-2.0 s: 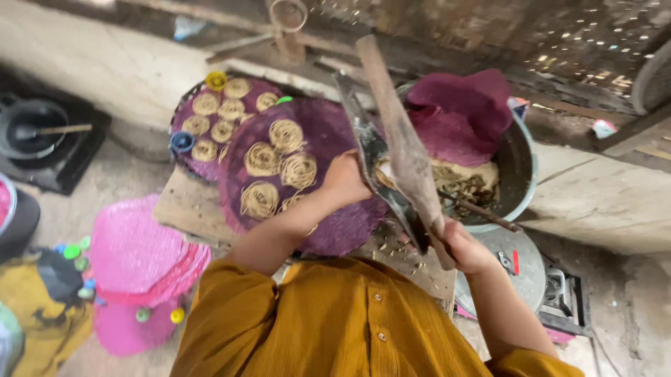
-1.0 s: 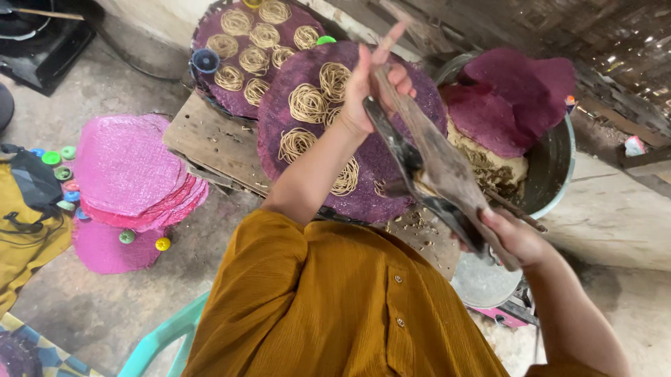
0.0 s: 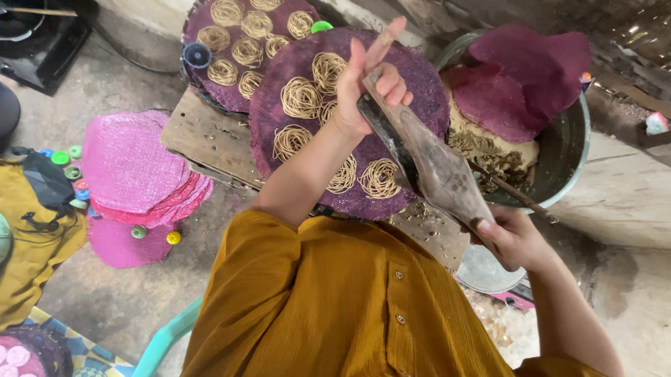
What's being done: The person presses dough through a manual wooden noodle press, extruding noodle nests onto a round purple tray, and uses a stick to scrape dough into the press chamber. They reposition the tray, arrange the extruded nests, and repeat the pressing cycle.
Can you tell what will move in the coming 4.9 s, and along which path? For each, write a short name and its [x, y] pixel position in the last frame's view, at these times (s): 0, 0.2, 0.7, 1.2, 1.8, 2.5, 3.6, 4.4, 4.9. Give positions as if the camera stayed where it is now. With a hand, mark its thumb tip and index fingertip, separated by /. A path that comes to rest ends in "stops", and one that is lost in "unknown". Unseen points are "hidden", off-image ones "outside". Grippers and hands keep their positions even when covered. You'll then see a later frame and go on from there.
wooden press lever with white plunger: [441, 173] [432, 168] [439, 125] [425, 103] [408, 115] [431, 119] [464, 134] [449, 155] [447, 145]
dark press base with dough chamber: [407, 168] [401, 162] [409, 130] [396, 110] [374, 112] [401, 115] [429, 125] hidden hidden
left hand: [349, 42]/[401, 22] [353, 36]/[402, 22] outside outside outside outside outside [418, 57]/[449, 74] [425, 121]/[422, 141]
right hand: [479, 222]/[471, 227] [466, 214]/[457, 216] [476, 167]/[459, 178] [465, 152]/[460, 169] [446, 163]/[444, 165] [467, 166]/[456, 164] [499, 183]/[497, 171] [483, 204]/[479, 209] [480, 194]/[476, 192]

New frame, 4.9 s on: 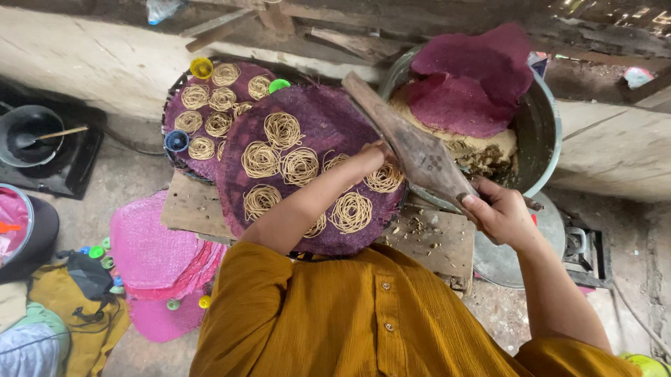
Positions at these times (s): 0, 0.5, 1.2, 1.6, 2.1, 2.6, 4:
wooden press lever with white plunger: [423, 156] [409, 123] [180, 234] [217, 220] [219, 223] [224, 226] [585, 163]
dark press base with dough chamber: hidden hidden [232, 250] [267, 249] [269, 255] [276, 257] [426, 147]
large round purple tray: [312, 171] [312, 171] [326, 168] [323, 162] [315, 169] stops
left hand: [398, 138]/[403, 156] [385, 154]/[383, 120] [213, 211]/[198, 193] [249, 206]/[234, 187] [258, 209]/[245, 190] [263, 206]/[253, 190] [443, 156]/[449, 134]
right hand: [467, 196]/[465, 194] [445, 175]/[441, 174] [413, 140]/[414, 145] [392, 227]/[389, 227] [371, 173]/[366, 168] [368, 171]/[362, 166] [639, 148]/outside

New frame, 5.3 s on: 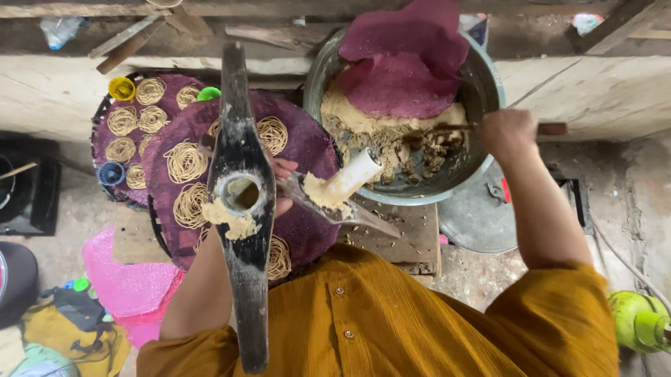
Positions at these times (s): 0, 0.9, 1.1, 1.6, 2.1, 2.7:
wooden press lever with white plunger: [328, 203] [323, 209] [319, 214] [332, 210] [405, 169] [404, 166]
dark press base with dough chamber: [241, 193] [237, 210] [230, 215] [265, 194] [385, 152] [383, 140]
wooden-handled dough scraper stick: [477, 129] [426, 174] [421, 176] [444, 167] [494, 123] [511, 73]
scoop of beige dough: hidden hidden hidden [395, 162] [421, 132] [391, 111]
left hand: [281, 197]/[274, 173] [287, 218]/[270, 181] [283, 222]/[267, 187] [295, 208]/[295, 175] [380, 149]/[381, 134] [378, 130]/[371, 118]
right hand: [484, 129]/[492, 135] [406, 176]/[409, 178] [391, 183]/[395, 182] [446, 176]/[446, 167] [511, 134]/[492, 120] [448, 115]/[430, 101]

